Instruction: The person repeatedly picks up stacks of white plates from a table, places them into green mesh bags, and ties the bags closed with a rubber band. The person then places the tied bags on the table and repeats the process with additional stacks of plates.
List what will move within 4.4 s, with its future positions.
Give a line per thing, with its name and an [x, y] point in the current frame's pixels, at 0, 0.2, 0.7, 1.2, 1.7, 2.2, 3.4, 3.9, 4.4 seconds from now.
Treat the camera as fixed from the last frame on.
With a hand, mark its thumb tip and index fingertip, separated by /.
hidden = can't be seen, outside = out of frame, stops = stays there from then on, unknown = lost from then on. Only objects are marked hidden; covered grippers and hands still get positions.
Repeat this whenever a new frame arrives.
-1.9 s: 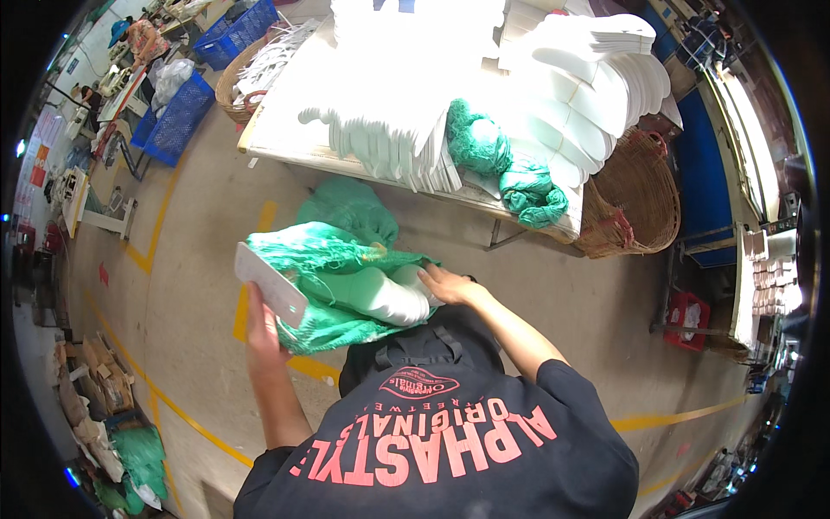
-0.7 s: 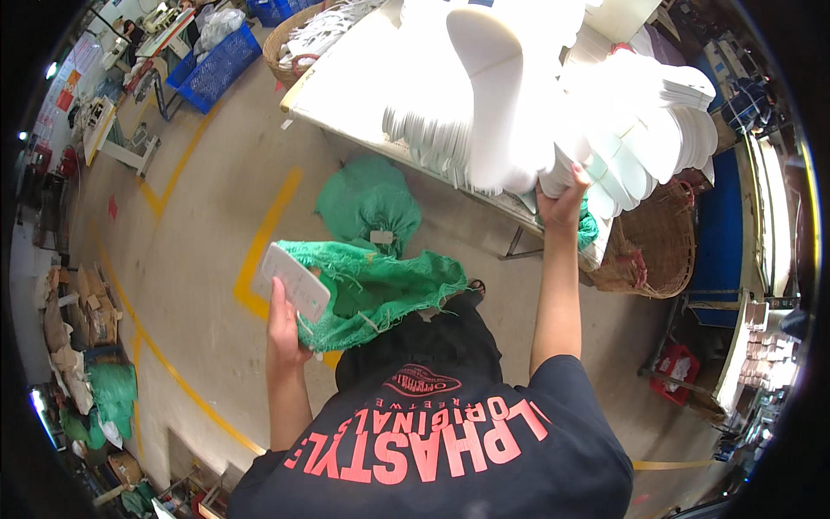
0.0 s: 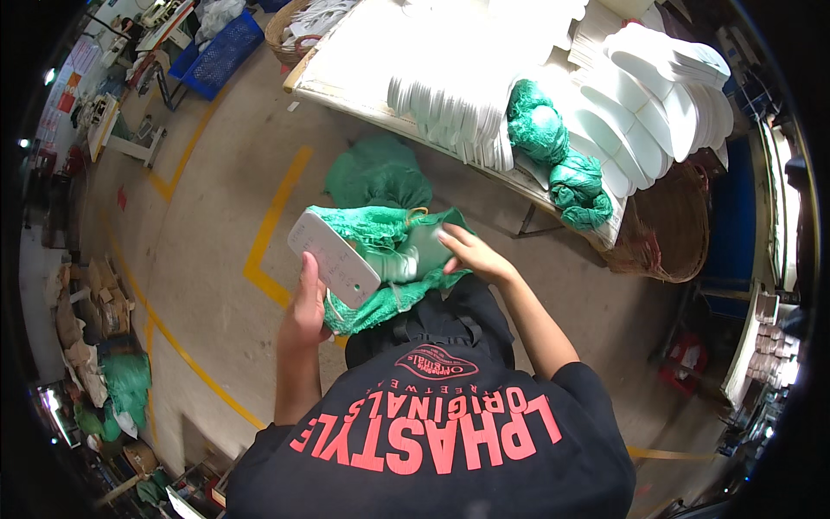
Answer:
green woven sack: [383, 266] [371, 259] [374, 263] [372, 270] [361, 274] [374, 267] [355, 265] [322, 269] [367, 248]
white card tag: [333, 258] [283, 252] [296, 257] [287, 260] [299, 264] [285, 278] [299, 262] [195, 274] [255, 241]
stack of white insoles: [415, 254] [403, 253] [394, 256] [382, 271] hidden hidden hidden hidden hidden
stack of white insoles: [488, 130] [488, 130] [488, 130] [551, 119] [414, 258] [416, 253] hidden hidden hidden
stack of white insoles: [450, 114] [450, 114] [450, 114] [450, 114] [450, 114] [485, 124] [403, 260] [375, 254] [381, 230]
left hand: [294, 252]/[339, 233] [257, 251]/[295, 224] [265, 257]/[304, 234] [258, 260]/[295, 235] [265, 258]/[306, 229] [260, 275]/[291, 241] [265, 262]/[298, 234] [178, 282]/[196, 241] [244, 239]/[263, 215]
right hand: [444, 239]/[439, 234] [430, 262]/[438, 246] [449, 108]/[492, 84] [572, 159]/[569, 129] [437, 241]/[436, 222] [440, 138]/[475, 115] [452, 257]/[434, 230] [457, 291]/[470, 268] [496, 247]/[471, 240]

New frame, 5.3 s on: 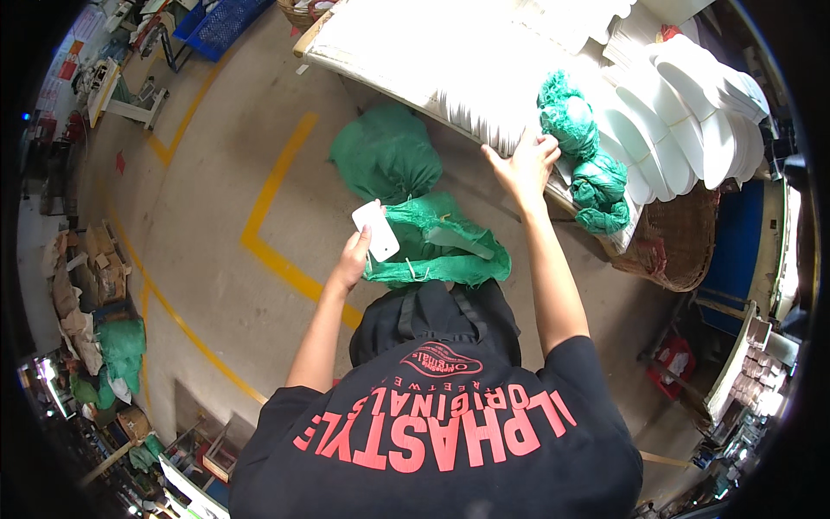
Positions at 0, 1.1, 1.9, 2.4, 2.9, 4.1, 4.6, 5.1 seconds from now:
green woven sack: [434, 243] [420, 245] [419, 246] [413, 249] [411, 254] [459, 255] [481, 260] [494, 250]
white card tag: [376, 231] [351, 242] [373, 253] [367, 260] [346, 273] [426, 295] [400, 311] hidden
stack of white insoles: [490, 114] [486, 127] [430, 242] [408, 241] [421, 261] hidden hidden hidden
left hand: [366, 227]/[376, 210] [338, 235]/[345, 215] [359, 245]/[369, 229] [352, 252]/[361, 232] [330, 265]/[340, 244] [412, 285]/[438, 295] [403, 306]/[429, 299] [439, 295]/[449, 262]
right hand: [489, 155]/[530, 126] [525, 174]/[535, 147] [450, 225]/[457, 231] [436, 243]/[443, 231] [470, 256]/[477, 262] [462, 260]/[461, 216] [431, 302]/[442, 290] [454, 289]/[458, 289]

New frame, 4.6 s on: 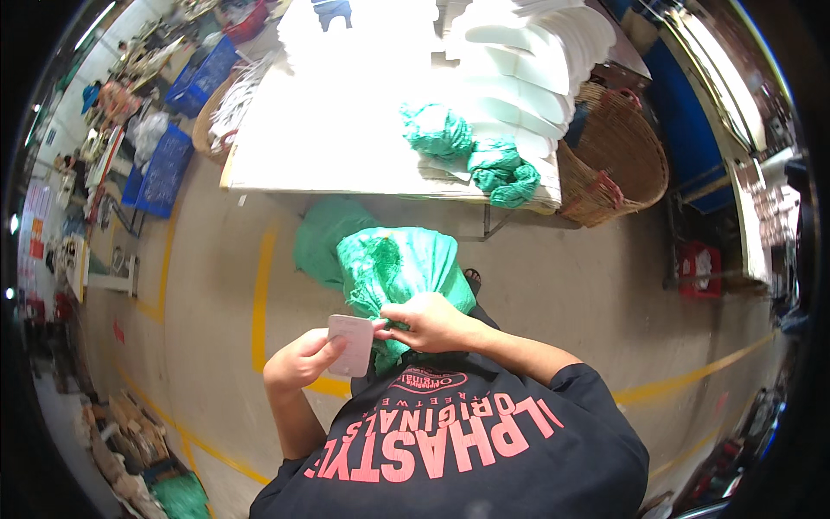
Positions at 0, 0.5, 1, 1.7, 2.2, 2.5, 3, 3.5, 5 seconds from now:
green woven sack: [402, 279] [413, 267] [479, 269] [685, 329] [735, 287] [733, 238] [696, 181] [696, 186] [684, 190]
left hand: [345, 339]/[371, 328] [385, 324]/[381, 294] [463, 315]/[473, 296] [642, 330]/[653, 311] [695, 239]/[693, 244] [680, 205]/[678, 210] [667, 133]/[662, 133] [668, 161]/[663, 153] [664, 201]/[656, 188]
right hand: [385, 334]/[390, 320] [396, 314]/[404, 314] [471, 303]/[468, 294] [669, 318]/[675, 303] [729, 253]/[741, 249] [724, 224]/[735, 212] [692, 141]/[694, 128] [670, 178]/[680, 156] [684, 180]/[669, 185]

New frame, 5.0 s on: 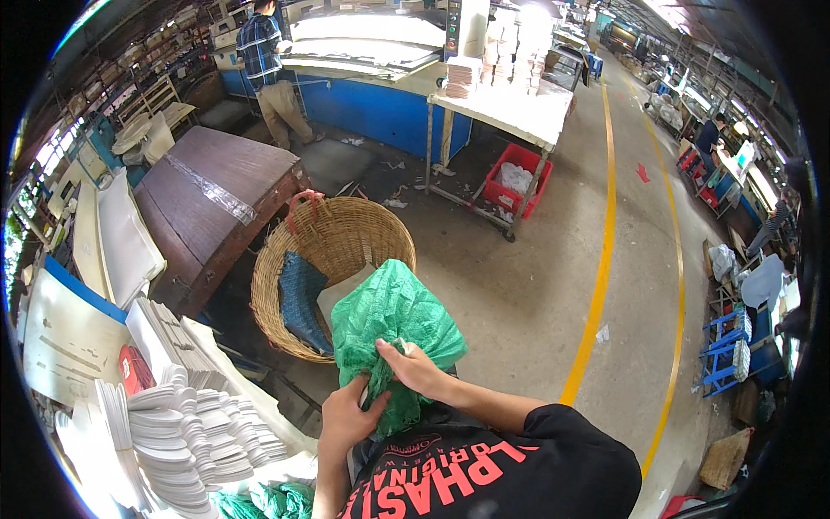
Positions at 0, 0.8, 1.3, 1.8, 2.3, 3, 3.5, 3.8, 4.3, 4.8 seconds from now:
green woven sack: [393, 331] [386, 327] [386, 321] [386, 323] [384, 326] [371, 334] [354, 339] [363, 336] [357, 343] [365, 346]
white card tag: hidden hidden hidden hidden hidden hidden hidden hidden [280, 372] [335, 374]
left hand: [386, 393]/[368, 379] [341, 393]/[325, 379] [338, 378]/[330, 359] [304, 363]/[308, 352] [302, 346]/[311, 344] [281, 320]/[298, 325] [270, 308]/[279, 302] [283, 321]/[286, 314] [292, 346]/[296, 333] [356, 366]/[364, 363]
right hand: [378, 336]/[374, 359] [350, 391]/[331, 386] [348, 388]/[347, 379] [347, 375]/[349, 365] [378, 379]/[386, 373] [370, 349]/[381, 366] [347, 345]/[366, 371] [378, 363]/[398, 387] [380, 363]/[403, 381] [350, 352]/[351, 345]

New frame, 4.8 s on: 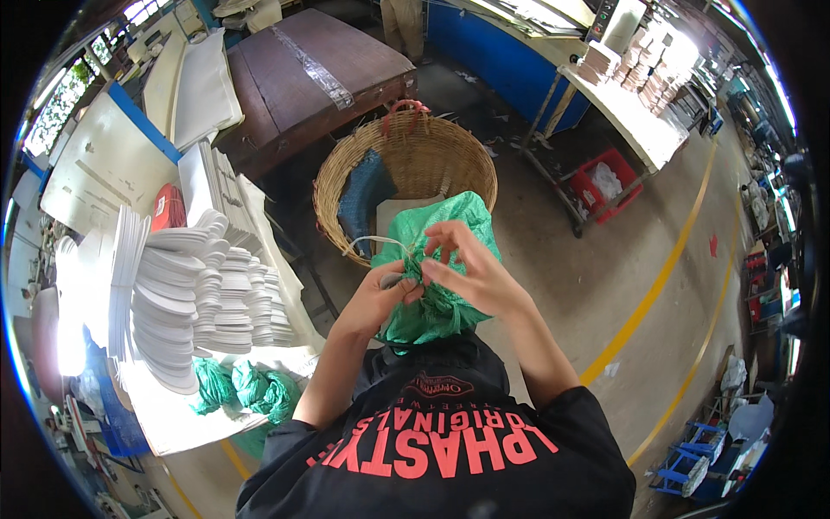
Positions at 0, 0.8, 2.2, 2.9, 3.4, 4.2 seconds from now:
green woven sack: [438, 263] [451, 249] [448, 254] [440, 256] [442, 257] [449, 261]
left hand: [417, 280]/[426, 281] [433, 277]/[452, 257] [435, 277]/[424, 257] [423, 276]/[430, 260] [431, 262]/[439, 250] [428, 274]/[435, 253]
right hand: [425, 263]/[425, 256] [413, 291]/[405, 275] [437, 274]/[449, 266] [437, 293]/[435, 284] [440, 295]/[435, 286] [440, 305]/[442, 293]

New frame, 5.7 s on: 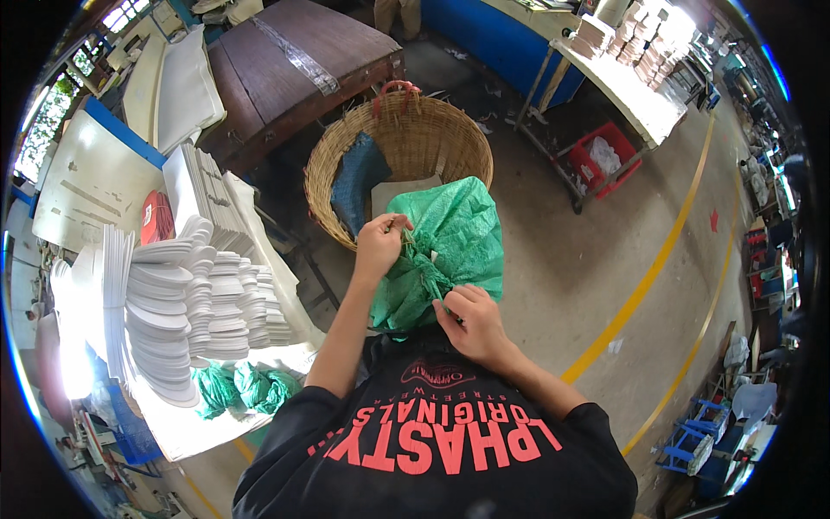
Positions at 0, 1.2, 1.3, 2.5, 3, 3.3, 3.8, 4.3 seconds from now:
white card tag: hidden hidden hidden [378, 271] [409, 281] [386, 274] [375, 268] [378, 269]
left hand: [402, 215]/[408, 226] [376, 212]/[391, 230] [376, 217]/[392, 234] [361, 274]/[340, 254] [419, 289]/[418, 260] [372, 262]/[379, 254] [371, 266]/[375, 251] [371, 275]/[380, 251]
right hand: [437, 304]/[455, 314] [433, 266]/[433, 262] [431, 258]/[429, 251] [412, 258]/[412, 257] [418, 246]/[417, 249] [402, 256]/[407, 253] [388, 272]/[394, 272] [389, 270]/[397, 271]

